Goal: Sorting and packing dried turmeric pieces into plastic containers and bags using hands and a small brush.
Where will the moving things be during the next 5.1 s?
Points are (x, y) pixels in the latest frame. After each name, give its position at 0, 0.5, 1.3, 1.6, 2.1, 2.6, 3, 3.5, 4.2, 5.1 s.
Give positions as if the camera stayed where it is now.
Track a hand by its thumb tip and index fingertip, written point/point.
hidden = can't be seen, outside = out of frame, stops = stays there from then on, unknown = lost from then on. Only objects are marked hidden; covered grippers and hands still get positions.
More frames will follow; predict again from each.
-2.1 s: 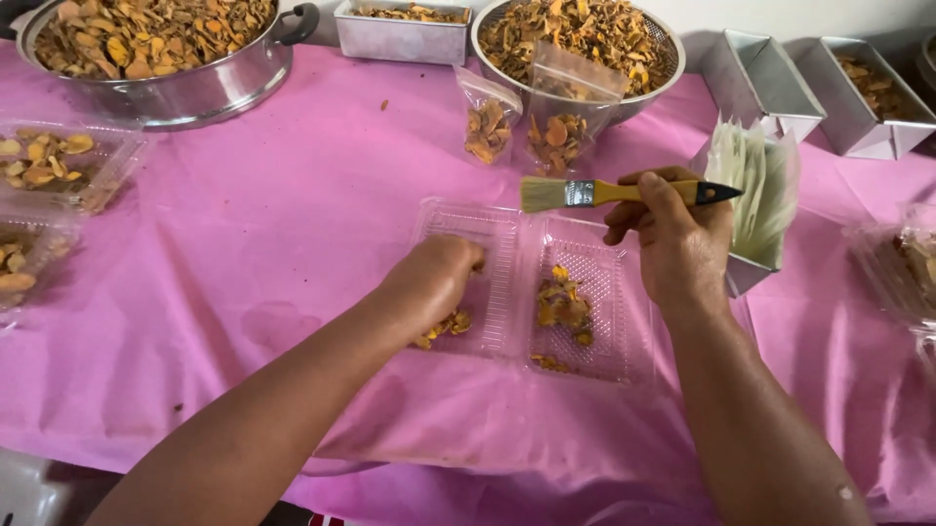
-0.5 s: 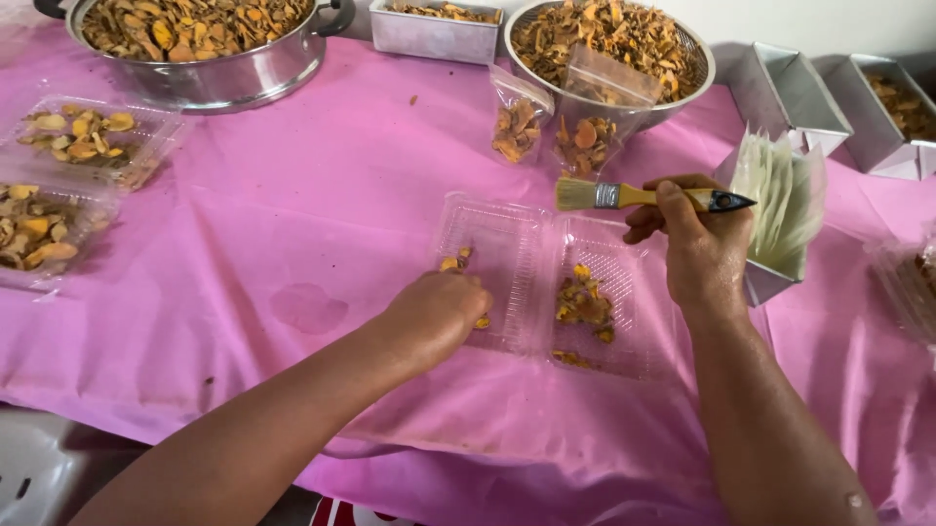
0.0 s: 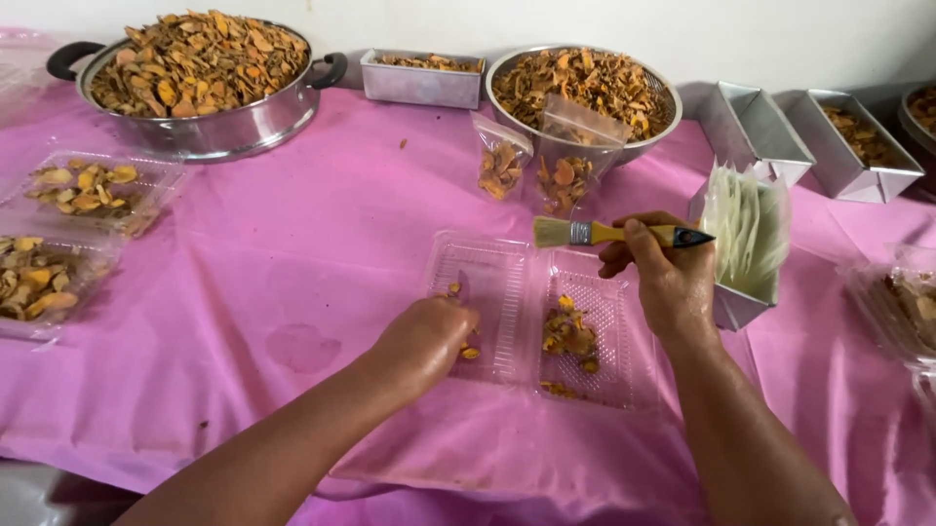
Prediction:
small yellow-handled brush: (622, 234) (557, 287) (575, 260) (578, 271) (631, 225) (591, 249) (564, 268) (563, 265) (563, 271) (570, 273)
round dried turmeric slices: hidden (459, 277) (474, 290) (478, 288) (531, 282) (607, 368) stops
left hand: (464, 335)/(462, 346) (458, 285)/(460, 272) (470, 293)/(475, 278) (474, 289)/(480, 271) (531, 279)/(541, 260) (487, 288)/(489, 286) (468, 315)/(465, 319) (456, 334)/(448, 334) (468, 315)/(472, 322) (471, 263)/(476, 250)
right hand: (626, 222)/(611, 223) (560, 274)/(547, 277) (572, 256)/(559, 253) (598, 247)/(589, 254) (650, 211)/(633, 216) (591, 238)/(581, 239) (563, 264)/(558, 259) (561, 265)/(557, 262) (560, 268)/(554, 265) (577, 261)/(561, 265)

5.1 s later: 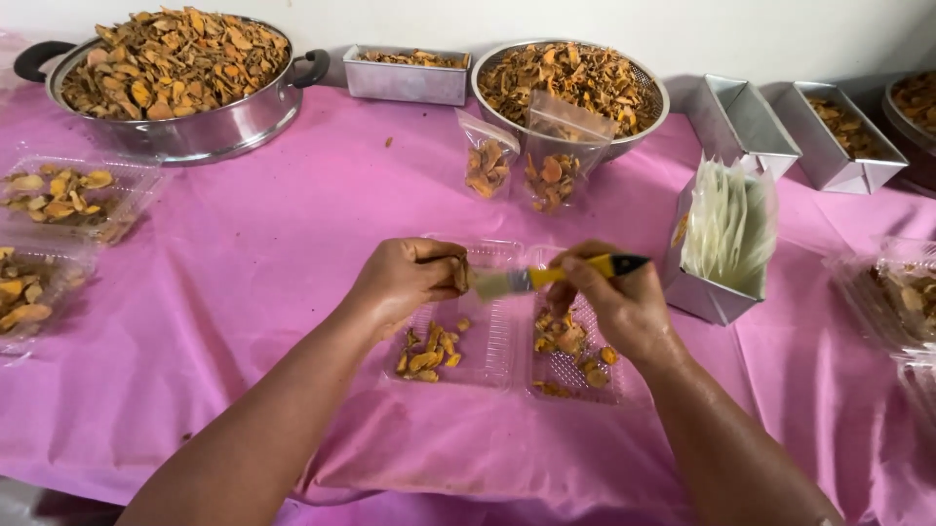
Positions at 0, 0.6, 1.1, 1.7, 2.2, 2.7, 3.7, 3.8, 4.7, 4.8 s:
small yellow-handled brush: (559, 275) (562, 284) (561, 264) (564, 260) (624, 231) (584, 250) (563, 262) (564, 262) (546, 271) (553, 284)
small bunch of brownish turmeric slices: (461, 275) (478, 274) (473, 273) (473, 276) (580, 313) (600, 365) (600, 365) (600, 365) (600, 365) hidden
left hand: (459, 266)/(464, 251) (474, 266)/(478, 250) (474, 269)/(477, 252) (463, 269)/(467, 249) (570, 306)/(585, 290) (466, 371)/(461, 350) (440, 342)/(443, 356) (440, 336)/(441, 348) (458, 277)/(454, 253) (457, 279)/(450, 250)
right hand: (565, 262)/(549, 266) (568, 260)/(553, 270) (578, 247)/(558, 256) (596, 239)/(579, 240) (642, 214)/(628, 219) (591, 237)/(580, 239) (565, 254)/(557, 256) (567, 253)/(560, 254) (560, 260)/(545, 262) (562, 265)/(547, 268)

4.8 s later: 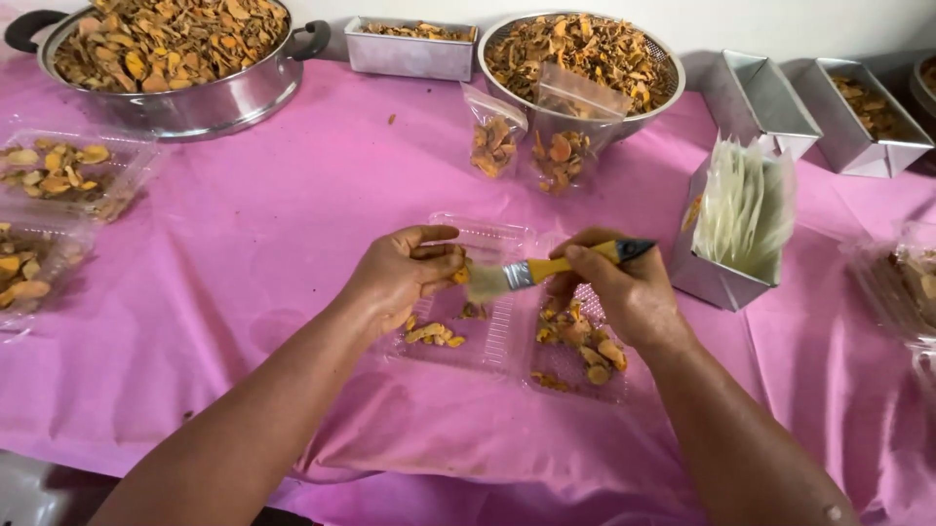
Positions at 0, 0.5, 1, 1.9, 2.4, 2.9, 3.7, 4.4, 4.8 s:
small yellow-handled brush: (557, 266) (557, 261) (583, 233) (577, 239) (568, 247) (567, 245) (566, 258) (601, 225) (610, 239)
small bunch of orange turmeric pieces: (461, 273) (464, 271) (468, 273) (467, 275) (470, 269) (476, 271) (471, 274) (586, 308) (581, 319)
left hand: (458, 261)/(451, 231) (461, 259)/(456, 237) (465, 257)/(462, 238) (466, 259)/(462, 246) (468, 251)/(462, 245) (474, 260)/(470, 243) (468, 271)/(471, 243) (598, 311)/(603, 298) (476, 271)/(505, 260)
right hand: (567, 246)/(552, 249) (575, 243)/(560, 244) (597, 227)/(576, 231) (583, 235)/(567, 232) (582, 232)/(565, 231) (586, 231)/(572, 231) (569, 244)/(556, 251) (604, 215)/(597, 217) (611, 228)/(604, 232)

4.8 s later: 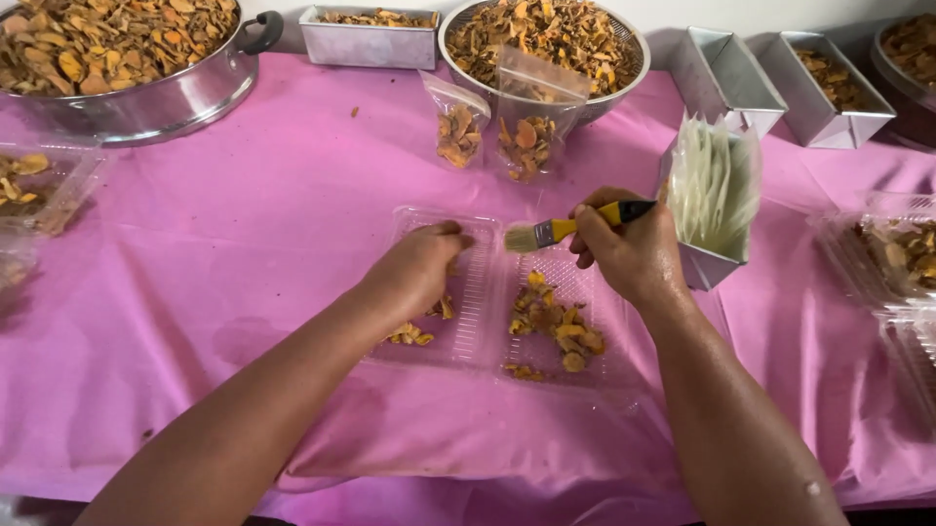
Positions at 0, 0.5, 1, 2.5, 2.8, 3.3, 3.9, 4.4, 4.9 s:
small yellow-handled brush: (578, 225) (561, 230) (558, 231) (537, 241) (531, 251) (521, 271) (517, 256) (529, 244) (532, 264)
bunch of turmeric pieces with a long orange strip: (409, 336) hidden hidden (430, 288) (430, 283) (430, 279) (433, 285) (433, 277) (425, 264)
left hand: (446, 264)/(476, 252) (443, 326)/(443, 336) (443, 358)/(440, 360) (436, 265)/(435, 244) (431, 260)/(427, 240) (428, 251)/(422, 231) (434, 258)/(426, 239) (429, 252)/(421, 235) (419, 241)/(411, 226)
right hand: (578, 214)/(571, 218) (563, 221)/(554, 226) (556, 223)/(548, 228) (542, 231)/(525, 238) (540, 238)/(521, 247) (524, 253)/(512, 264) (522, 243)/(509, 245) (532, 236)/(517, 245) (534, 246)/(523, 251)

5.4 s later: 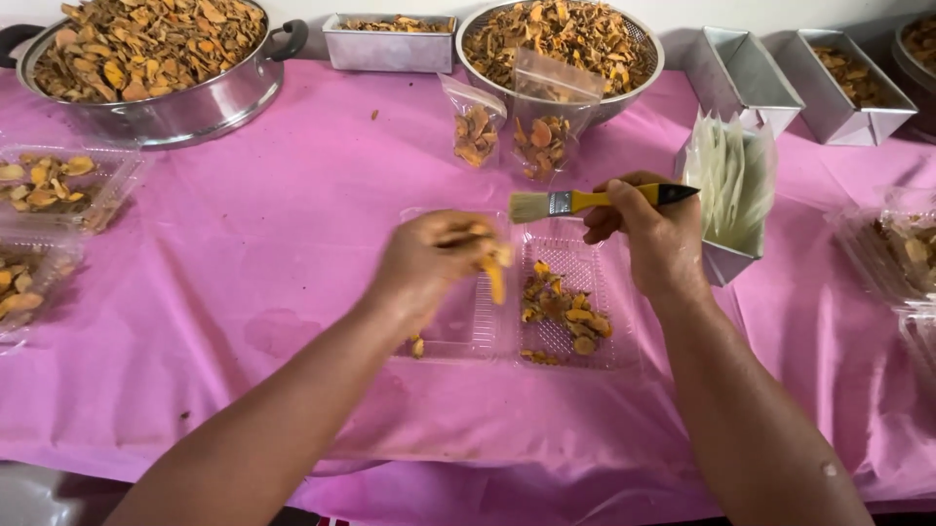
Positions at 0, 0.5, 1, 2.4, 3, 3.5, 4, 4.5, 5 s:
small yellow-handled brush: (601, 200) (592, 211) (576, 221) (576, 220) (573, 221) (587, 212) (582, 216) (544, 241) (618, 188)
bunch of turmeric pieces with a long orange strip: (494, 267) (597, 357) (597, 357) hidden hidden hidden hidden hidden hidden
pinch of small turmeric scraps: (417, 345) (417, 345) (417, 345) hidden hidden (438, 325) (437, 301) (443, 260) (558, 282)
left hand: (496, 245)/(486, 221) (564, 283)/(569, 285) (430, 329)/(424, 344) (427, 340)/(423, 362) (438, 356)/(447, 371) (434, 326)/(438, 336) (439, 305)/(447, 299) (438, 263)/(441, 248) (551, 272)/(574, 250)
right hand: (607, 187)/(591, 192) (591, 196)/(579, 200) (581, 207)/(572, 210) (578, 207)/(568, 212) (578, 206)/(569, 210) (588, 200)/(579, 203) (578, 204)/(568, 209) (555, 226)/(538, 234) (632, 173)/(617, 175)

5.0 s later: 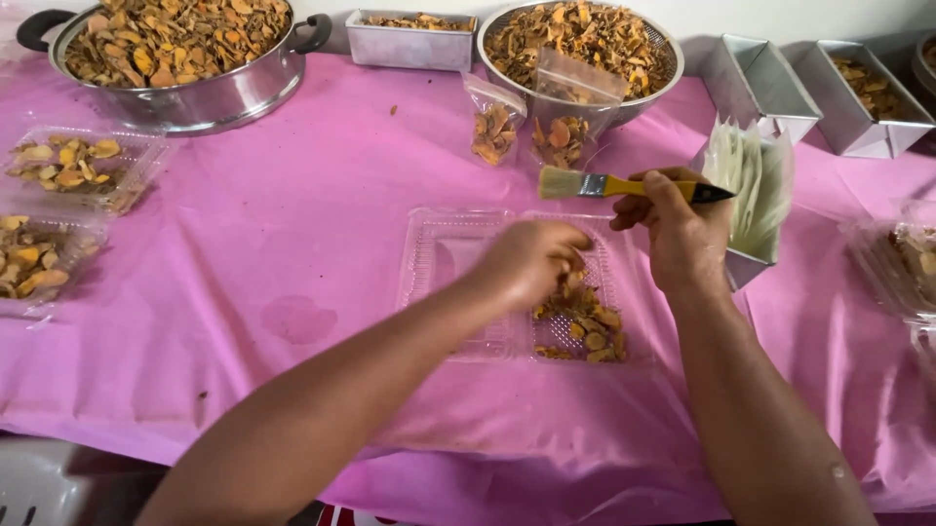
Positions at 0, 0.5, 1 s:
small yellow-handled brush: (633, 187) (613, 200) (614, 199)
left hand: (563, 268)/(587, 247) (449, 357)/(454, 357) (484, 332)/(476, 340)
right hand: (648, 173)/(633, 174) (621, 186)/(609, 188) (621, 184)/(608, 188)

